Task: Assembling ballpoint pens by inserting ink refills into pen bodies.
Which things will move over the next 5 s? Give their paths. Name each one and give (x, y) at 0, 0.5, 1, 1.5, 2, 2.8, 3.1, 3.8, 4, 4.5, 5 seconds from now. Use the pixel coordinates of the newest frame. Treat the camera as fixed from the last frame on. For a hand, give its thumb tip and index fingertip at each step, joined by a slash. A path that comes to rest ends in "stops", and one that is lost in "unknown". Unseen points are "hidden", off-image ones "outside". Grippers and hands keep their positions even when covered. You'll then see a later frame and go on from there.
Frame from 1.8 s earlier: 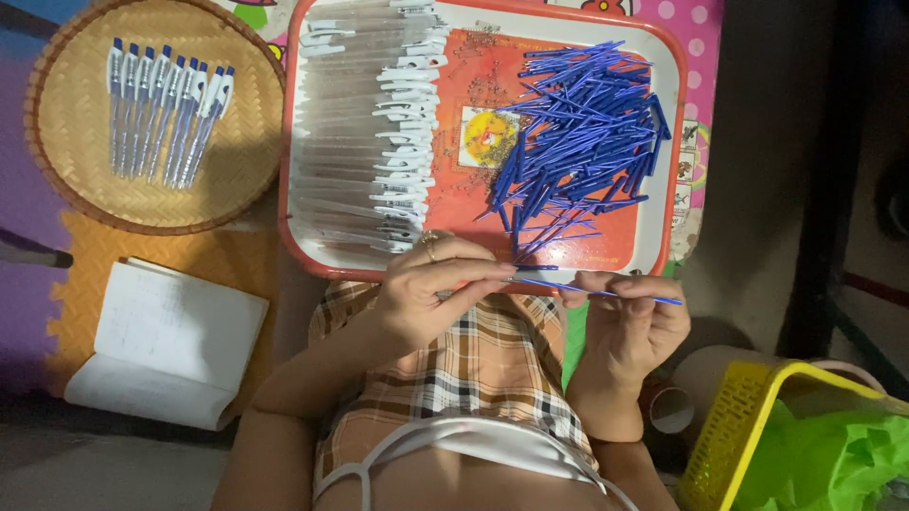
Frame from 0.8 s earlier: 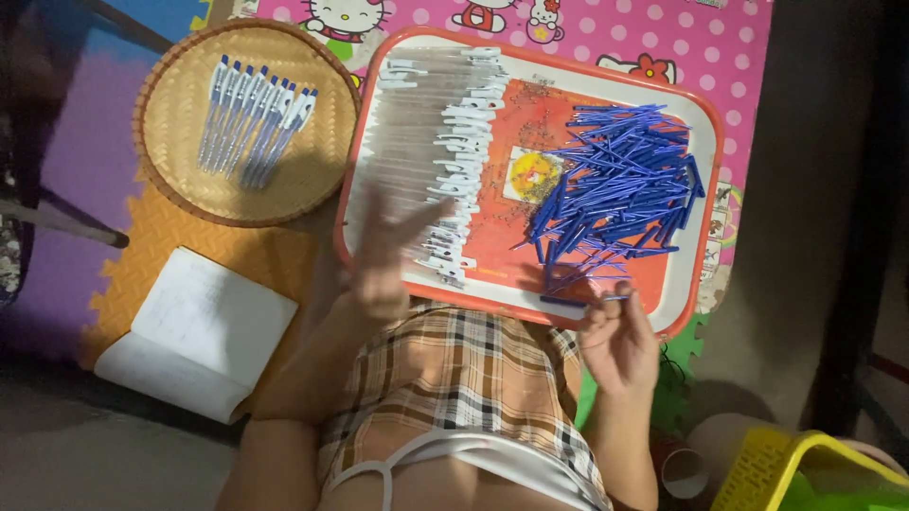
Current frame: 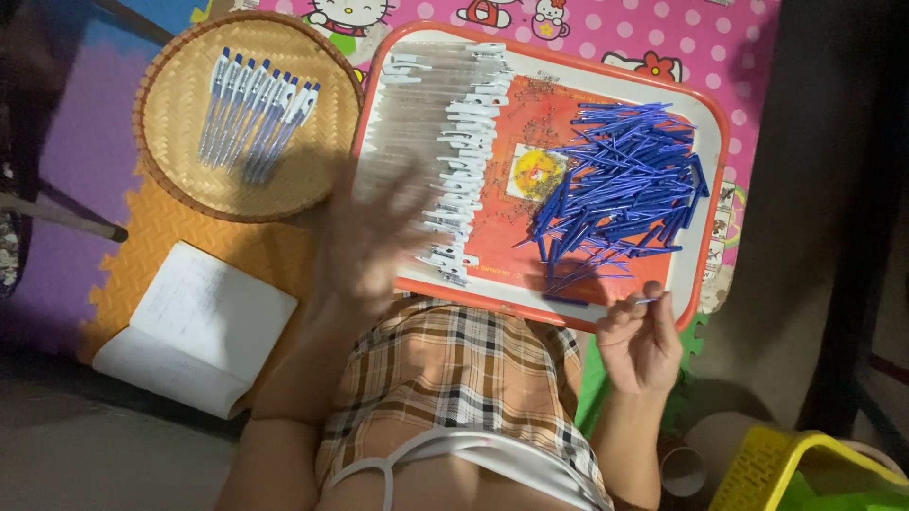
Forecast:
thin blue ink refill: (646, 299) (584, 332) (620, 316) (683, 320) (646, 311) (607, 268) (589, 305) hidden hidden hidden hidden
clear pen barrel with white clip: hidden hidden hidden hidden hidden (492, 221) (503, 290) (483, 289) (486, 286) (485, 284) (490, 279)
left hand: (395, 255)/(371, 201) (508, 382)/(548, 403) (452, 300)/(502, 258) (405, 116)/(434, 69) (407, 116)/(445, 101) (481, 212)/(509, 225) (477, 284)/(525, 287) (471, 295)/(485, 287) (473, 292)/(487, 284) (472, 291)/(486, 283) (477, 286)/(493, 280)
right hand: (665, 300)/(655, 289) (581, 302)/(579, 308) (640, 323)/(651, 311) (697, 322)/(708, 316) (674, 302)/(667, 304) (641, 280)/(619, 267) (587, 304)/(564, 296) (613, 269)/(614, 244) (664, 251)/(658, 238) (670, 234)/(656, 223) (658, 227)/(662, 232)

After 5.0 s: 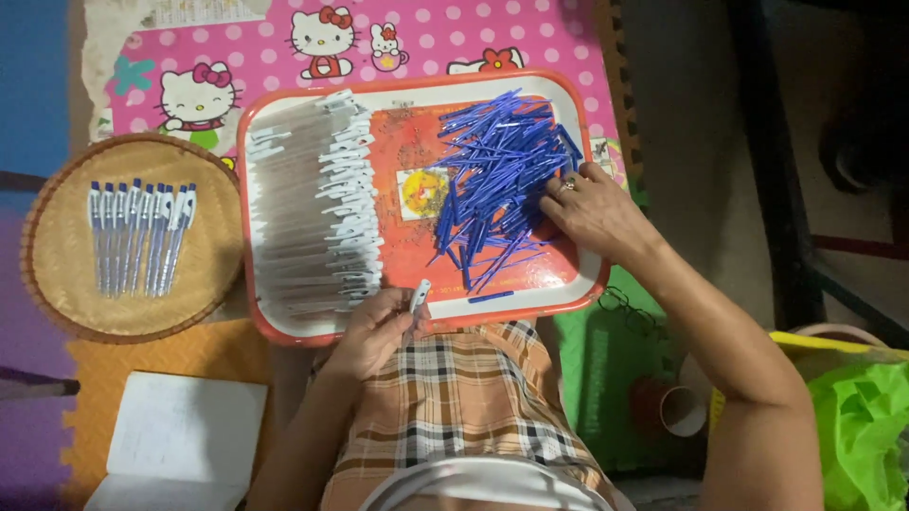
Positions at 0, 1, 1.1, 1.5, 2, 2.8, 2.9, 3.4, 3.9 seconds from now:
clear pen barrel with white clip: (418, 305) (415, 265) (416, 269) (432, 318) (448, 318) (430, 322) (430, 323) (435, 320) (448, 309)
dark blue pen plunger: hidden (485, 273) (481, 274) (496, 264) (495, 265) (470, 256) (471, 257) (477, 259) (483, 261)
left hand: (408, 317)/(420, 305) (450, 275)/(450, 256) (451, 287)/(454, 265) (447, 325)/(465, 309) (455, 331)/(477, 319) (456, 331)/(480, 342) (456, 333)/(483, 333) (457, 332)/(481, 330) (465, 324)/(478, 304)
right hand: (549, 203)/(554, 206) (496, 273)/(500, 262) (495, 273)/(495, 263) (518, 252)/(526, 243) (496, 259)/(510, 249) (496, 262)/(479, 234) (496, 263)/(479, 232) (493, 274)/(475, 244) (438, 331)/(431, 261)

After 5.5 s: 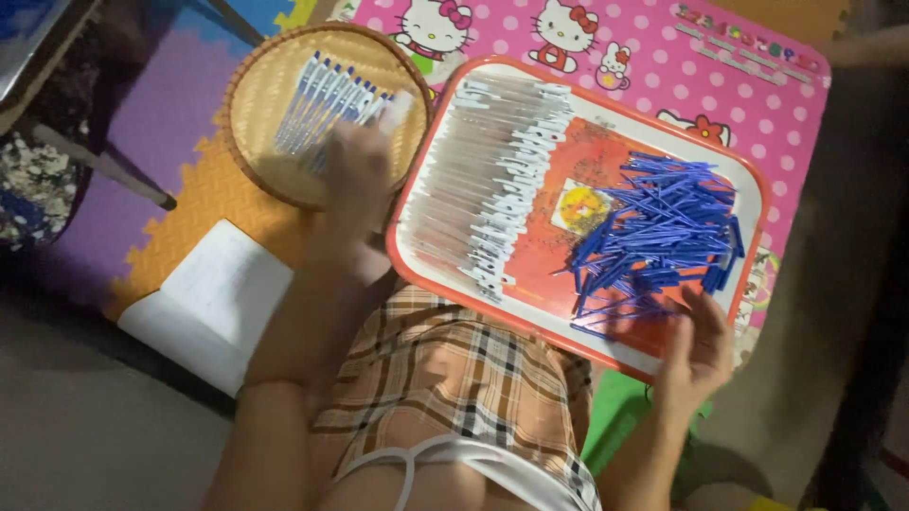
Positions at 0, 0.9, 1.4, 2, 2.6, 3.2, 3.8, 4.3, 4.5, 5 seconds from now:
clear pen barrel with white clip: (378, 132) (299, 101) stops
thin blue ink refill: hidden hidden hidden hidden (649, 381) (631, 388) (582, 363) (656, 357) (643, 356) (631, 356)
left hand: (368, 152)/(375, 128) (532, 181)/(524, 168) (568, 231)/(573, 221) (570, 321)/(579, 319) (560, 340)/(562, 312) (567, 353)/(572, 325) (583, 377)/(611, 348) (489, 238)/(490, 215) (456, 240)/(477, 220) (488, 235)/(487, 225)
right hand: (679, 319)/(702, 297) (693, 324)/(692, 311) (685, 321)/(687, 307) (630, 304)/(628, 301) (617, 401)/(655, 363) (655, 401)/(626, 389) (606, 353)/(594, 346) (668, 358)/(669, 344) (660, 354)/(658, 345) (649, 356)/(647, 346)

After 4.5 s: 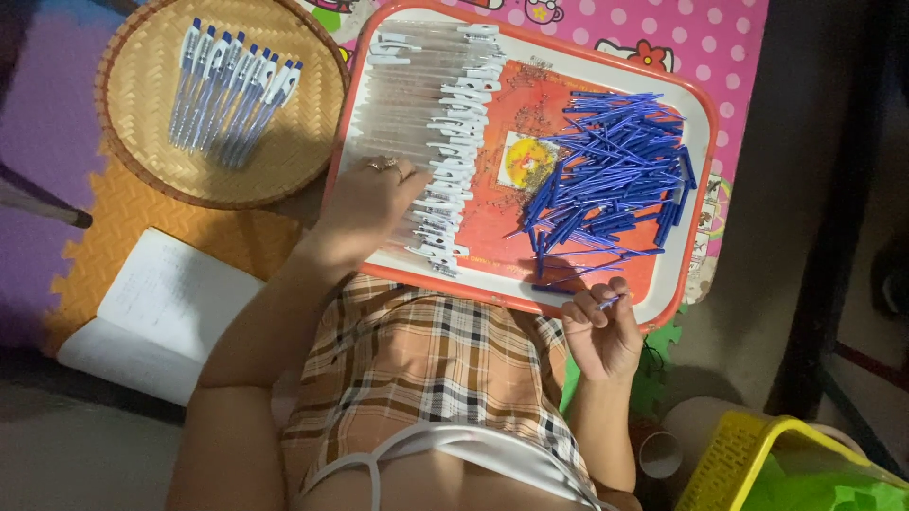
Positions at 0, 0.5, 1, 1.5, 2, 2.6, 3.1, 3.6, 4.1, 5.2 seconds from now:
thin blue ink refill: (608, 302) (595, 305) (588, 314) (566, 316) hidden hidden hidden hidden hidden hidden
clear pen barrel with white clip: hidden hidden (456, 281) (453, 301) (480, 280) (464, 272) (496, 247) (540, 269) (536, 302) (548, 298)
dark blue pen plunger: hidden hidden hidden hidden hidden hidden (610, 240) (605, 294) (642, 287) (607, 258)
left hand: (401, 214)/(418, 189) (431, 205)/(429, 194) (487, 296)/(497, 285) (480, 314)/(498, 302) (477, 295)/(488, 267) (465, 269)/(482, 240) (509, 258)/(522, 236) (570, 289)/(573, 282) (553, 317)/(552, 333) (562, 315)/(576, 316)
right hand: (623, 298)/(621, 290) (613, 302)/(610, 293) (602, 320)/(609, 315) (565, 320)/(564, 309) (507, 279)/(500, 251) (627, 232)/(625, 223) (624, 252)/(625, 246) (617, 302)/(618, 286) (668, 292)/(662, 273) (593, 259)/(579, 259)

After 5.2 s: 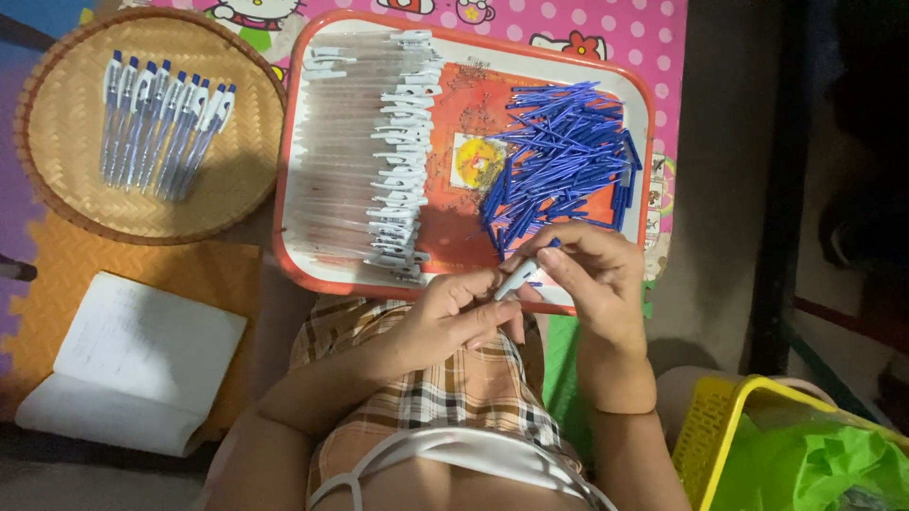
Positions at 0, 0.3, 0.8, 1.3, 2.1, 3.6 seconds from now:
clear pen barrel with white clip: (501, 292) (503, 307) (496, 316) (494, 299) (482, 282) (84, 123)
dark blue pen plunger: (552, 246) (548, 244) (542, 255) (529, 245) (516, 235) hidden
left hand: (517, 307)/(532, 306) (507, 328)/(534, 315) (504, 336)/(542, 315) (504, 318)/(532, 285) (493, 292)/(514, 268) (100, 105)/(85, 77)
right hand: (537, 248)/(525, 250) (570, 263)/(544, 220) (564, 277)/(543, 236) (524, 307)/(522, 220) (542, 263)/(514, 217) (609, 247)/(621, 223)

